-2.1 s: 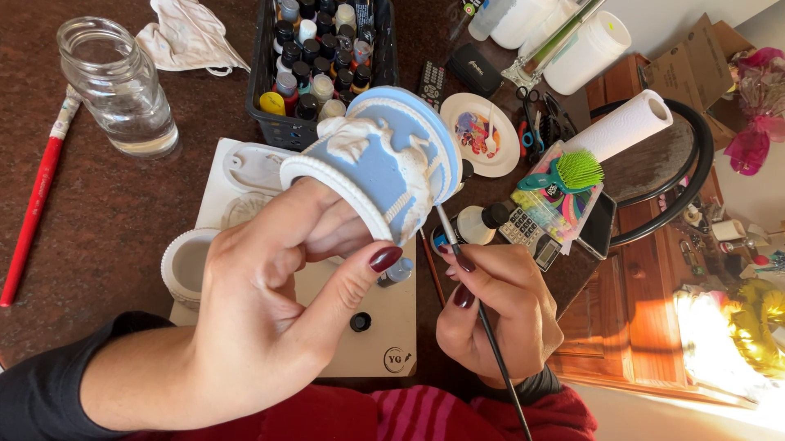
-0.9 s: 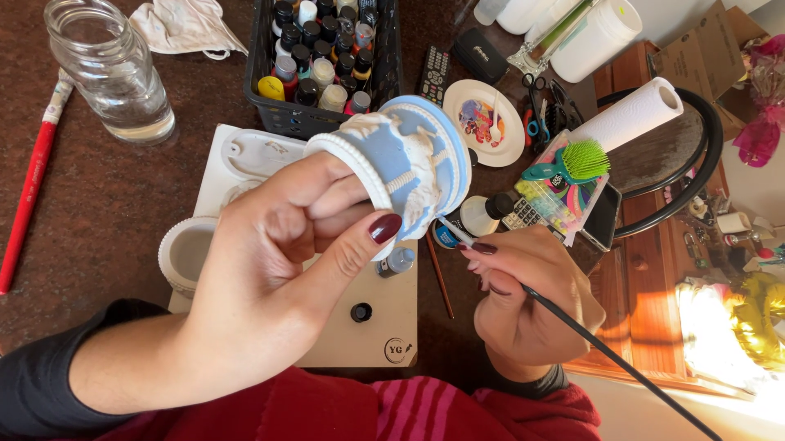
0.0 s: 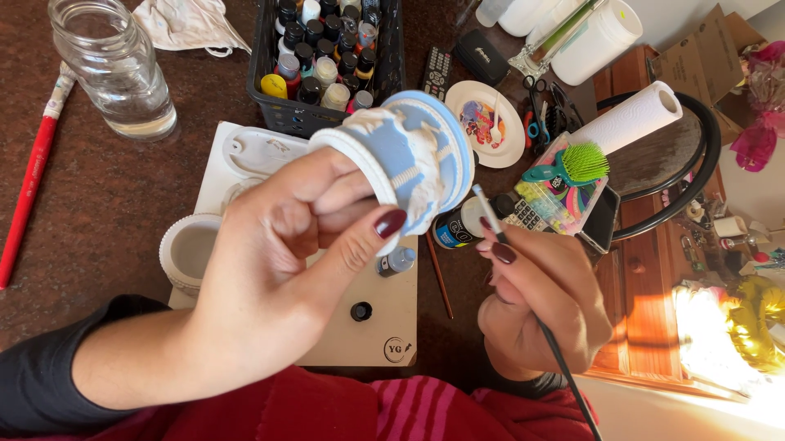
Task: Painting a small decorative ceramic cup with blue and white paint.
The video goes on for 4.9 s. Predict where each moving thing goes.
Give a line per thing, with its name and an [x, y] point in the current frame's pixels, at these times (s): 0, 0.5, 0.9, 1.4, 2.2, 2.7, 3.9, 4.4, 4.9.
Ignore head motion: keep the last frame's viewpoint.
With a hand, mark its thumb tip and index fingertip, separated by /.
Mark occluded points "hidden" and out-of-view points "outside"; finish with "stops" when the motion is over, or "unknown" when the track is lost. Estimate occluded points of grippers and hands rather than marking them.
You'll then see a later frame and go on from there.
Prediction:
blue and white ceramic carousel cup: [399, 164] [398, 157] [404, 165] [413, 177] [411, 175] [400, 167] stops
thin black paintbrush: [537, 316] [502, 251] [470, 255] [464, 255] [590, 302] [565, 317] [549, 311] stops
left hand: [393, 225]/[413, 170] [347, 149]/[371, 168] [353, 144]/[376, 171] [356, 158]/[393, 161] [398, 233]/[422, 177] [393, 233]/[414, 175] stops
right hand: [514, 258]/[513, 247] [464, 241]/[463, 246] [437, 249]/[440, 252] [429, 252]/[432, 252] [574, 257]/[584, 266] [518, 249]/[539, 258] [508, 234]/[521, 248] [496, 242]/[515, 248] [504, 239]/[524, 246]

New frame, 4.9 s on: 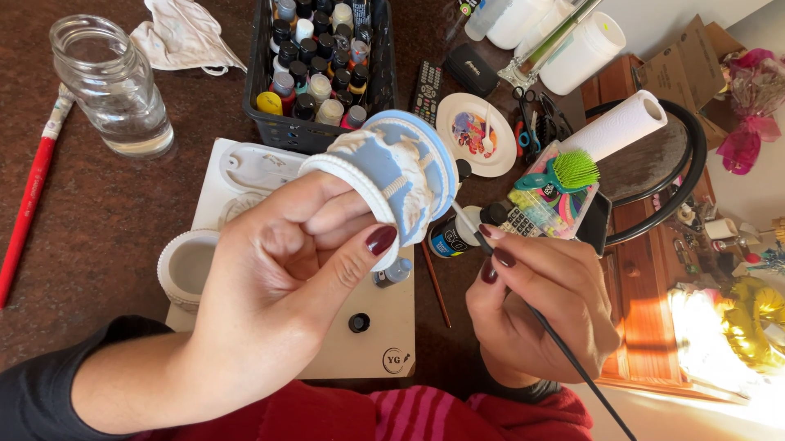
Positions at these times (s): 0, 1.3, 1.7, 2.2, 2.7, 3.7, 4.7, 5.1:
blue and white ceramic carousel cup: [386, 179] [395, 186] [397, 182] [398, 182] [395, 181] [390, 178] [388, 177] [363, 186]
thin black paintbrush: [540, 318] [552, 324] [559, 306] [551, 304] [561, 320] [543, 325] [539, 328] [578, 258]
left hand: [383, 244]/[401, 185] [390, 257]/[410, 198] [393, 264]/[413, 213] [393, 266]/[413, 214] [389, 261]/[409, 218] [385, 244]/[406, 189] [362, 224]/[385, 171] [338, 232]/[357, 165]
right hand: [494, 246]/[512, 253] [500, 253]/[519, 261] [520, 237]/[536, 247] [507, 234]/[523, 240] [502, 245]/[519, 250] [490, 250]/[503, 255] [496, 258]/[515, 262] [583, 257]/[583, 245]

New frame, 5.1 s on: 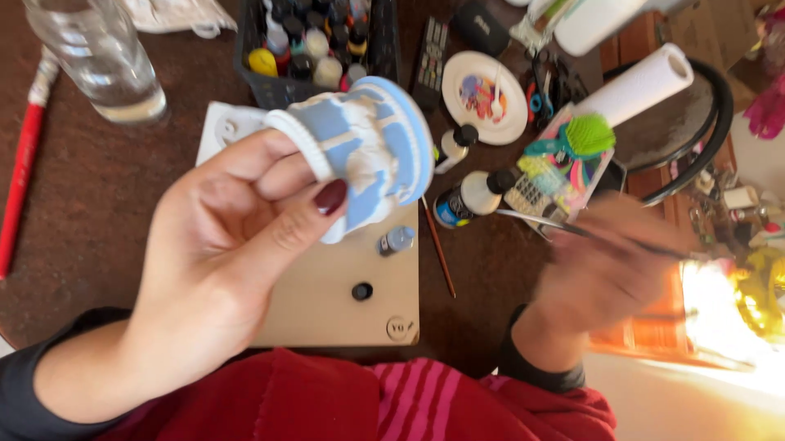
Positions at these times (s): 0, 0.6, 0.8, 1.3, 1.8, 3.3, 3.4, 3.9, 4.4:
blue and white ceramic carousel cup: [358, 154] [330, 210] [336, 214] [355, 216] [366, 219] [366, 224] stops
thin black paintbrush: [589, 234] [462, 232] [461, 230] [539, 208] [531, 225] [514, 245] [513, 249] [500, 248] [502, 253]
left hand: [332, 204]/[352, 131] [316, 239]/[325, 203] [321, 248]/[330, 204] [343, 264]/[349, 220] [358, 286]/[364, 240] [356, 292]/[356, 234] stops
right hand: [594, 233]/[595, 220] [432, 225]/[433, 226] [427, 224]/[429, 225] [512, 207]/[510, 201] [502, 214]/[498, 202] [495, 231]/[490, 224] [497, 234]/[493, 227] [484, 236]/[487, 232] [480, 241]/[483, 239]

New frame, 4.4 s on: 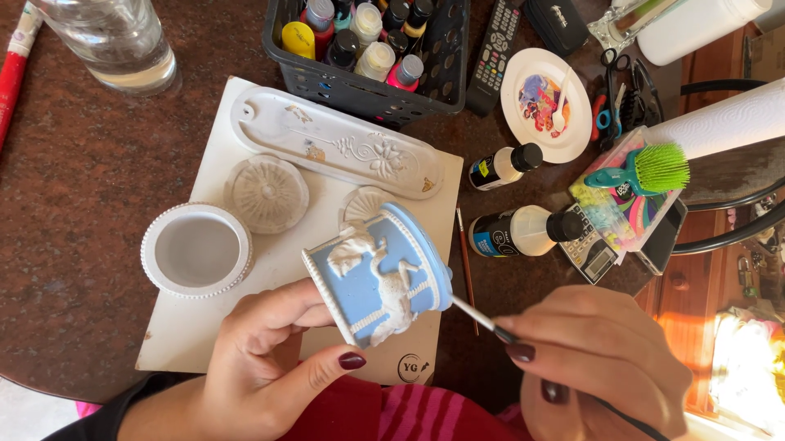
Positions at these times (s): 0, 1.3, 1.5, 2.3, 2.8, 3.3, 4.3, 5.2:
blue and white ceramic carousel cup: [378, 274] [375, 271] [376, 271] [372, 268] [364, 265] stops
thin black paintbrush: [567, 379] [583, 371] [583, 374] [555, 367] [538, 369] [567, 338] [584, 264] [528, 361]
left hand: [351, 359]/[360, 283] [363, 359]/[372, 301] [362, 359]/[371, 298] [340, 335]/[355, 268] [326, 320]/[345, 255] stops
right hand: [535, 350]/[541, 347] [555, 343]/[547, 325] [557, 350]/[549, 327] [522, 329]/[520, 317] [517, 333]/[505, 318] [536, 331]/[517, 320] [560, 257]/[525, 266] [495, 324]/[494, 304]

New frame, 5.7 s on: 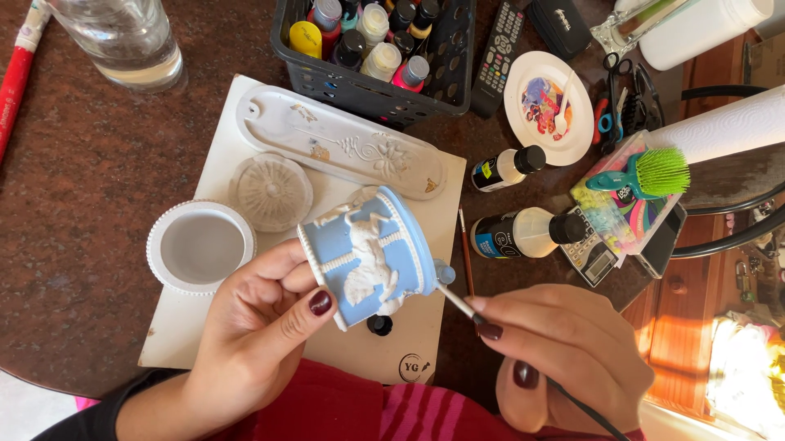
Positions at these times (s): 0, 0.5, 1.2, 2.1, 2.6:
blue and white ceramic carousel cup: [367, 256] [367, 248] [368, 248] [380, 263] [381, 265]
thin black paintbrush: [535, 370] [582, 286] [533, 293] [543, 337] [539, 336]
left hand: [325, 296]/[350, 247] [335, 297]/[353, 229] [329, 276]/[353, 233] [346, 288]/[372, 245] [348, 293]/[375, 244]
right hand: [516, 342]/[504, 324] [581, 280]/[571, 276] [487, 270]/[481, 274] [506, 309]/[506, 295] [501, 306]/[503, 296]

